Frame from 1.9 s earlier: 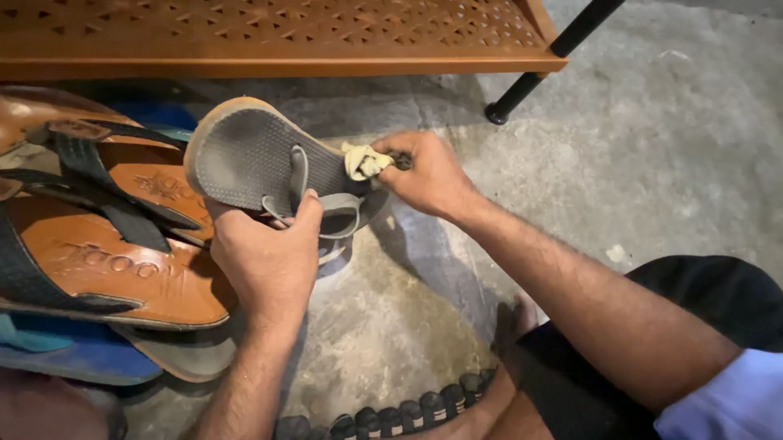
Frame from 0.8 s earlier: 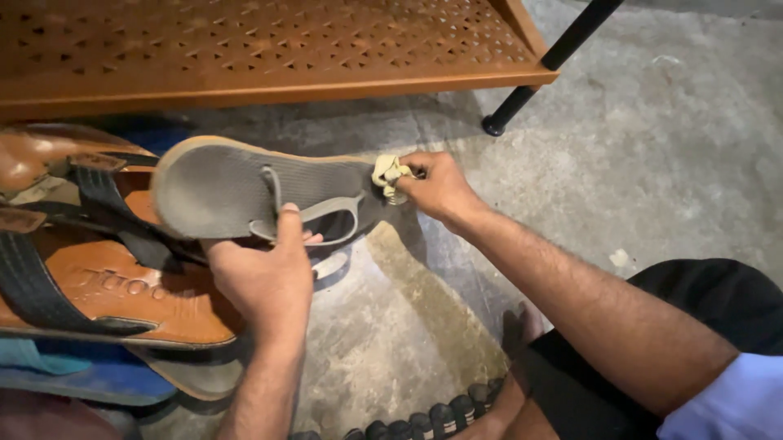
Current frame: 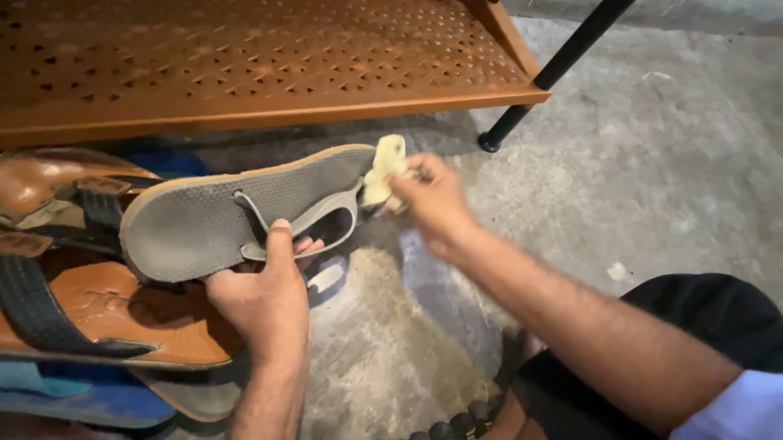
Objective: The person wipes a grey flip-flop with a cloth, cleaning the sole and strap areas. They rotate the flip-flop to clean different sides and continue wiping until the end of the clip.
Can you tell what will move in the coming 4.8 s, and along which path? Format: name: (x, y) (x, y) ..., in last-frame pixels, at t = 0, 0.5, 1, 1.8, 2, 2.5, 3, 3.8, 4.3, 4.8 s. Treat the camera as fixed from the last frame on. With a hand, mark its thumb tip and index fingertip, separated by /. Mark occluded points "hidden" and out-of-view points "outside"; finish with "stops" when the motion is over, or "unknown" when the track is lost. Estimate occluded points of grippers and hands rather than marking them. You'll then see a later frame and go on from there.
grey flip-flop: (254, 210) (259, 206) (272, 199) (296, 182) (288, 194) (284, 205) (289, 200) (292, 196) (299, 196) (306, 195)
pale yellow cloth: (385, 174) (381, 180) (346, 216) (352, 219) (327, 209) (338, 186) (324, 181) (355, 184) (241, 176) (360, 178)
left hand: (278, 225)/(247, 214) (278, 222)/(252, 209) (280, 217)/(262, 198) (307, 210)/(287, 210) (300, 214)/(284, 231) (285, 214)/(281, 229) (301, 211)/(297, 221) (308, 210)/(301, 218) (364, 236)/(356, 221) (331, 208)/(321, 220)
right hand: (391, 178)/(395, 168) (393, 174)/(392, 166) (358, 198)/(334, 180) (333, 255)/(313, 204) (341, 222)/(315, 194) (355, 213)/(332, 209) (348, 193)/(332, 175) (360, 174)/(360, 169) (279, 205)/(237, 189) (365, 180)/(352, 162)

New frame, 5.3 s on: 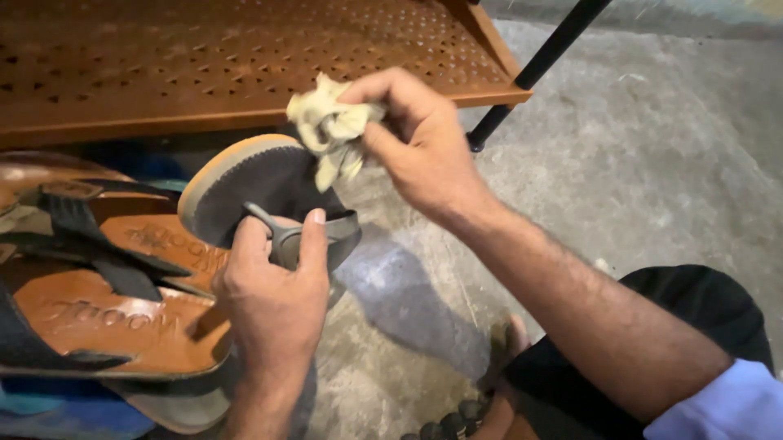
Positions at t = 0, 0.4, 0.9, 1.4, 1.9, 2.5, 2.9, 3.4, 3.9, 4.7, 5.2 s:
grey flip-flop: (275, 214) (262, 215) (259, 217) (250, 228) (247, 224) (234, 222) (251, 240) (274, 250) (287, 241) (284, 244) (291, 249)
pale yellow cloth: (330, 127) (353, 219) (340, 234) (336, 242) (320, 245) (316, 248) (321, 227) (336, 225) (332, 209) (324, 222) (315, 245)
left hand: (318, 220)/(293, 236) (299, 221)/(285, 239) (244, 222)/(280, 236) (228, 228)/(262, 232) (234, 225)/(271, 237) (221, 221)/(257, 220) (252, 249)/(272, 249) (285, 264)/(252, 251) (276, 281)/(260, 244) (268, 271)/(263, 258) (274, 277)/(265, 259)
right hand: (360, 130)/(348, 117) (366, 227)/(357, 216) (352, 241)/(346, 228) (345, 250)/(336, 237) (344, 255)/(328, 239) (329, 280)/(313, 247) (342, 248)/(323, 230) (359, 238)/(344, 221) (357, 228)/(341, 208) (344, 239)/(324, 220) (349, 251)/(316, 233)

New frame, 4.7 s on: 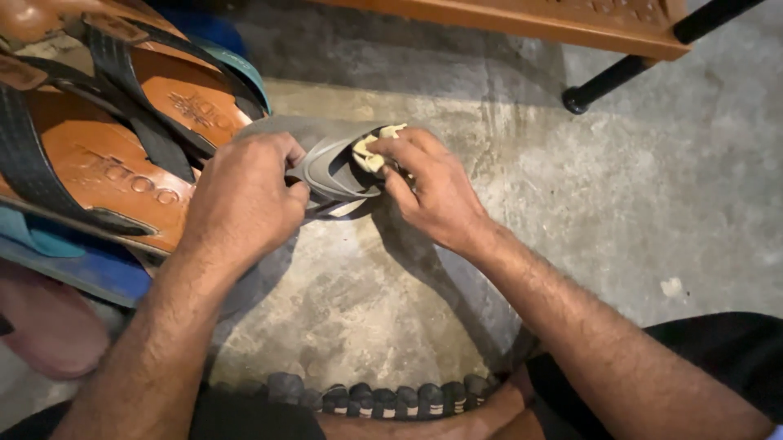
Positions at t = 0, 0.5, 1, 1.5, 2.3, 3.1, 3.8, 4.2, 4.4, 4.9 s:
grey flip-flop: (325, 161) (332, 169) (340, 166) (344, 160) (335, 158) (338, 165) (346, 160) (342, 161) stops
pale yellow cloth: (373, 149) (357, 172) (406, 143) (396, 150) (367, 160) (386, 149) (357, 158) (363, 152) (356, 166) (351, 163)
right hand: (389, 175)/(374, 147) (391, 189)/(362, 159) (426, 170)/(399, 148) (416, 172)/(389, 151) (401, 189)/(376, 167) (401, 184)/(375, 161) (385, 208)/(358, 183) (389, 201)/(357, 173) (389, 199)/(360, 177) (376, 208)/(355, 191)

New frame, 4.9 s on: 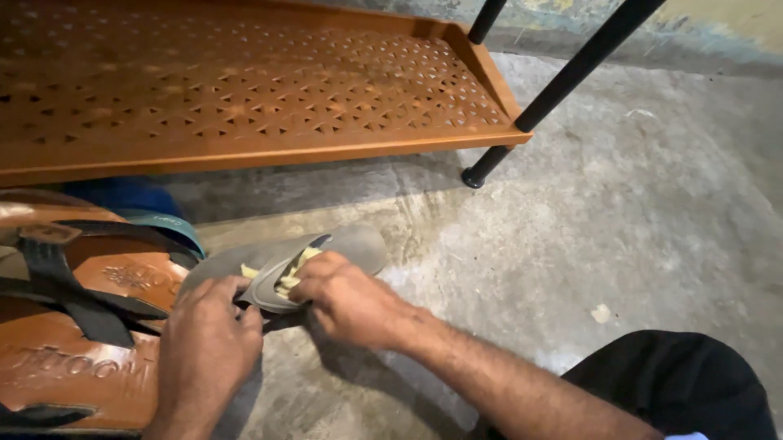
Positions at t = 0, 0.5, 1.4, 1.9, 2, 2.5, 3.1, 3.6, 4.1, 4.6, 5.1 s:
grey flip-flop: (281, 274) (285, 276) (294, 275) (289, 279) (290, 281) (298, 264) (294, 263) (292, 265) (308, 258) (315, 256) (325, 253)
pale yellow cloth: (294, 274) (320, 255) (354, 240) (353, 240) (352, 241) (316, 253) (328, 263) (337, 266) (361, 203) (354, 226) (268, 249)
left hand: (255, 306)/(246, 280) (257, 312)/(250, 285) (249, 300)/(234, 270) (233, 309)/(198, 273) (222, 302)/(190, 273) (211, 278)/(192, 252) (206, 275)/(205, 260) (211, 270)/(209, 258) (224, 272)/(219, 251) (241, 277)/(234, 250) (249, 282)/(246, 244)
right hand: (326, 308)/(302, 298) (334, 288)/(326, 277) (363, 264)/(364, 228) (363, 266)/(360, 235) (367, 264)/(360, 237) (341, 272)/(327, 259) (345, 275)/(322, 265) (349, 275)/(334, 263) (380, 219)/(371, 206) (384, 232)/(364, 226) (306, 308)/(271, 278)

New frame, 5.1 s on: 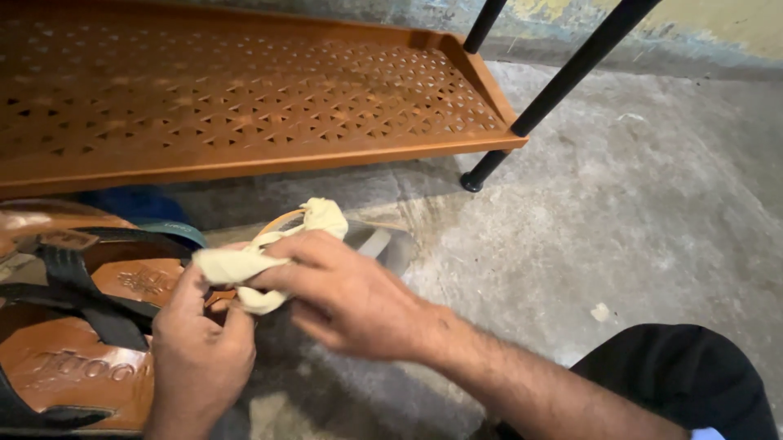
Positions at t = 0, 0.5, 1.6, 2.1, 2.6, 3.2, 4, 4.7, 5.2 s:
grey flip-flop: (324, 257) (324, 257) (324, 259) (313, 269) (313, 269) (306, 268) (302, 275) (314, 272) (314, 270)
pale yellow cloth: (269, 254) (299, 238) (350, 210) (356, 202) (367, 228) (331, 228) (348, 274) (339, 263) (357, 245)
left hand: (251, 288)/(246, 251) (257, 279)/(250, 250) (249, 279)/(246, 255) (230, 280)/(226, 267) (231, 284)/(228, 270) (225, 278)/(222, 262) (243, 324)/(212, 299) (308, 307)/(282, 241) (297, 289)/(282, 258)
right hand: (308, 311)/(274, 282) (308, 284)/(284, 267) (379, 221)/(358, 210) (370, 193)/(360, 185) (375, 240)/(361, 224) (354, 257)/(334, 244) (355, 284)/(336, 269) (348, 284)/(334, 270) (361, 244)/(364, 216)

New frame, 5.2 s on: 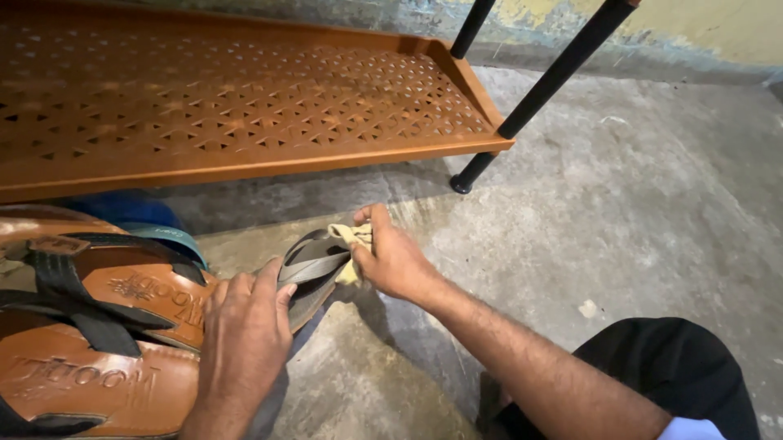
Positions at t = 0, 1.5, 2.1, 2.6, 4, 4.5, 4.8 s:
grey flip-flop: (308, 271) (309, 264) (310, 266) (308, 283) (298, 262) (293, 265) (296, 268)
pale yellow cloth: (351, 247) (291, 251) (299, 252) (355, 235) (369, 236) (304, 281) (390, 261)
left hand: (291, 290)/(277, 260) (286, 298)/(282, 283) (289, 297)/(284, 273) (276, 313)/(276, 271) (270, 298)/(268, 251) (277, 294)/(268, 255) (276, 295)/(265, 255)
right hand: (355, 246)/(358, 219) (322, 301)/(304, 289) (319, 296)/(309, 280) (368, 266)/(351, 237) (364, 249)/(369, 223) (316, 294)/(301, 281) (392, 261)/(393, 256)

